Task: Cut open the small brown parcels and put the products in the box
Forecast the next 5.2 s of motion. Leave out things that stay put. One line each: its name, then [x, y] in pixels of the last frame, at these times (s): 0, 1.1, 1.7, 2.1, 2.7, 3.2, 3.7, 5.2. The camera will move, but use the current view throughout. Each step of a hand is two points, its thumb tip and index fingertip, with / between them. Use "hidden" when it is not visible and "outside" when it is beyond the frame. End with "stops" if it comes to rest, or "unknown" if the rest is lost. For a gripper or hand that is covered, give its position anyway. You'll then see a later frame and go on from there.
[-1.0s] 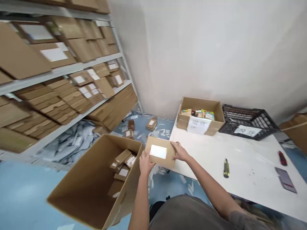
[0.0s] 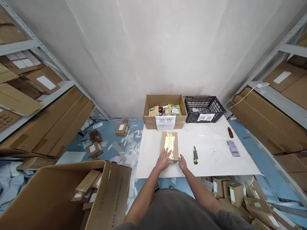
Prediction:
small brown taped parcel: [169, 146] [171, 144] [171, 147] [169, 147] [170, 140] [169, 143] [167, 147] [170, 146]
yellow and black utility knife: [195, 155] [195, 155] [195, 155] [195, 155] [195, 155] [195, 155] [195, 155] [170, 138]
left hand: [170, 163]/[171, 151] [167, 142]/[164, 136] [169, 142]/[161, 135] [169, 161]/[163, 147] [165, 137]/[160, 131] [164, 142]/[157, 134] [164, 151]/[161, 140] [170, 155]/[167, 139]
right hand: [178, 156]/[179, 151] [178, 139]/[179, 133] [176, 138]/[179, 131] [177, 156]/[175, 144] [175, 133]/[176, 129] [176, 146]/[179, 137] [176, 149]/[178, 142] [170, 143]/[170, 136]

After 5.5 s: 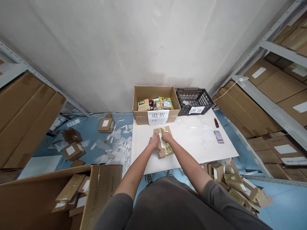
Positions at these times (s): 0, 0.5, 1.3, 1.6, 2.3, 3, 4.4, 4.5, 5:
small brown taped parcel: [164, 142] [164, 142] [164, 142] [165, 142] [170, 141] [168, 144] stops
yellow and black utility knife: [163, 132] [162, 135] [164, 142] [170, 158] [179, 145] [186, 135] [194, 149] [192, 150] [189, 147]
left hand: [163, 151]/[160, 135] [161, 153]/[161, 135] [162, 153]/[161, 135] [162, 153]/[160, 135] [172, 152]/[166, 140] [176, 157]/[176, 144] [174, 146]/[171, 134] [174, 145]/[172, 135] [175, 145]/[173, 136]
right hand: [160, 137]/[162, 129] [163, 139]/[164, 130] [163, 151]/[166, 142] [172, 162]/[170, 154] unknown

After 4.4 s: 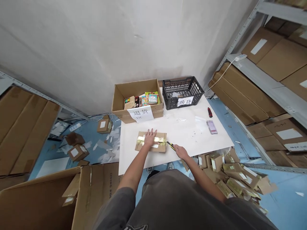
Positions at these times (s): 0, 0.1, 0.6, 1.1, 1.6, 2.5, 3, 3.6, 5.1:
small brown taped parcel: [151, 142] [151, 142] [152, 143] [152, 142] [157, 139] [144, 140] stops
yellow and black utility knife: [173, 147] [171, 148] [171, 145] [169, 147] [165, 126] [161, 130] [163, 141] [162, 142] [166, 147]
left hand: [159, 144]/[156, 131] [159, 142]/[157, 132] [159, 143]/[157, 134] [158, 139]/[154, 132] [153, 150]/[159, 140] [152, 152]/[151, 139] [152, 151]/[151, 137] [152, 151]/[151, 138] [150, 153]/[152, 140]
right hand: [173, 145]/[173, 149] [172, 146]/[172, 149] [171, 145]/[174, 144] [162, 144]/[168, 144] [160, 129]/[165, 126] [157, 131]/[159, 133] [160, 142]/[164, 144] [160, 142]/[164, 145] [160, 146]/[165, 148]

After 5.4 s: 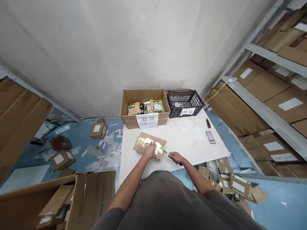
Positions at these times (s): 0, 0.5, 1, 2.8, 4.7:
small brown taped parcel: [150, 146] [151, 144] [150, 147] [151, 149] [155, 141]
yellow and black utility knife: [173, 157] [172, 152] [176, 152] [169, 151] [166, 154]
left hand: [157, 159]/[157, 147] [157, 159]/[157, 147] [158, 156]/[159, 146] [157, 146]/[152, 139] unknown
right hand: [168, 154]/[171, 157] [166, 152]/[171, 155] [172, 150]/[175, 154] [163, 150]/[168, 149] [163, 153]/[162, 147]

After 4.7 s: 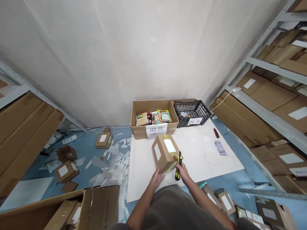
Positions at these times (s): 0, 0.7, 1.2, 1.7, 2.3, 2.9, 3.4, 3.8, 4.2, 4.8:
small brown taped parcel: [166, 152] [164, 155] [164, 157] [163, 157] [163, 157] [165, 156] [177, 154] stops
yellow and black utility knife: [178, 166] [175, 160] [163, 145] [161, 145] [168, 157] [184, 175] [197, 164] [196, 155] [194, 150] [197, 152]
right hand: [175, 165]/[173, 159] [171, 161]/[173, 153] [160, 148]/[162, 144] [157, 148]/[162, 142] [163, 158]/[166, 153] [181, 174]/[181, 170] [189, 159]/[199, 156] [189, 156]/[196, 148] [188, 153]/[193, 143] [194, 150]/[193, 149]

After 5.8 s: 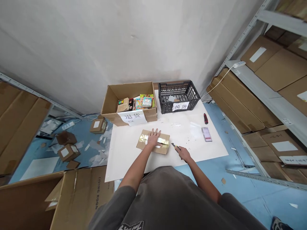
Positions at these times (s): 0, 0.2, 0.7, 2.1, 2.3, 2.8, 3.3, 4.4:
small brown taped parcel: [153, 142] [153, 141] [154, 142] [160, 143] [159, 142] [148, 140] [149, 140] [149, 142]
yellow and black utility knife: [178, 149] [175, 148] [174, 146] [173, 144] [175, 149] [164, 130] [167, 139] [174, 149]
left hand: [162, 146]/[161, 131] [162, 144]/[161, 132] [162, 142]/[160, 133] [153, 157]/[163, 147] [153, 157]/[162, 147] [156, 150]/[155, 140] [155, 151]/[155, 139] [157, 145]/[155, 135]
right hand: [175, 146]/[177, 152] [174, 146]/[175, 150] [173, 148]/[173, 145] [168, 147]/[172, 142] [169, 148]/[172, 145] [161, 131]/[163, 130] [166, 140]/[167, 142] [171, 148]/[171, 150]

